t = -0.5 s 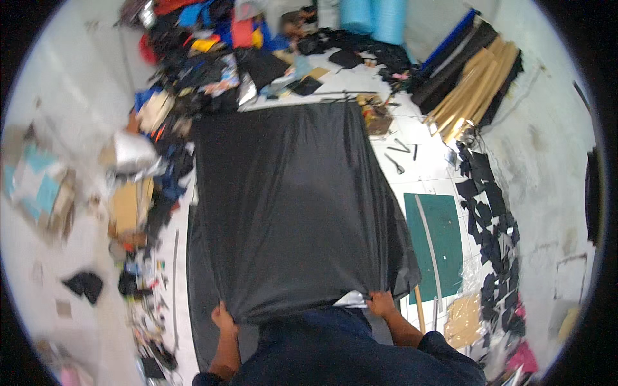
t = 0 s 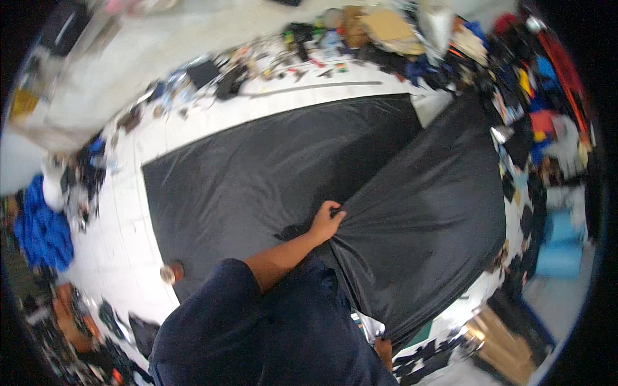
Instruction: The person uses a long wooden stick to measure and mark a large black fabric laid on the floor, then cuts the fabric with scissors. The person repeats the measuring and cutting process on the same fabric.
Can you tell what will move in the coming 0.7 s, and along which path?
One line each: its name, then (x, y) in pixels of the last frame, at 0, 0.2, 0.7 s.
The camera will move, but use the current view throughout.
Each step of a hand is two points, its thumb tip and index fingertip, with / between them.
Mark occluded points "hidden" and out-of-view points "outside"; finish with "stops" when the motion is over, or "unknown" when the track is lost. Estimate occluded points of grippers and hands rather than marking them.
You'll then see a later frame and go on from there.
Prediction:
large black fabric sheet: (425, 232) (402, 230) (335, 255)
left hand: (343, 214)/(336, 206) (318, 228)/(316, 220) (220, 225)/(219, 218)
right hand: (373, 341)/(379, 344) (368, 342)/(372, 346) (276, 341)/(283, 343)

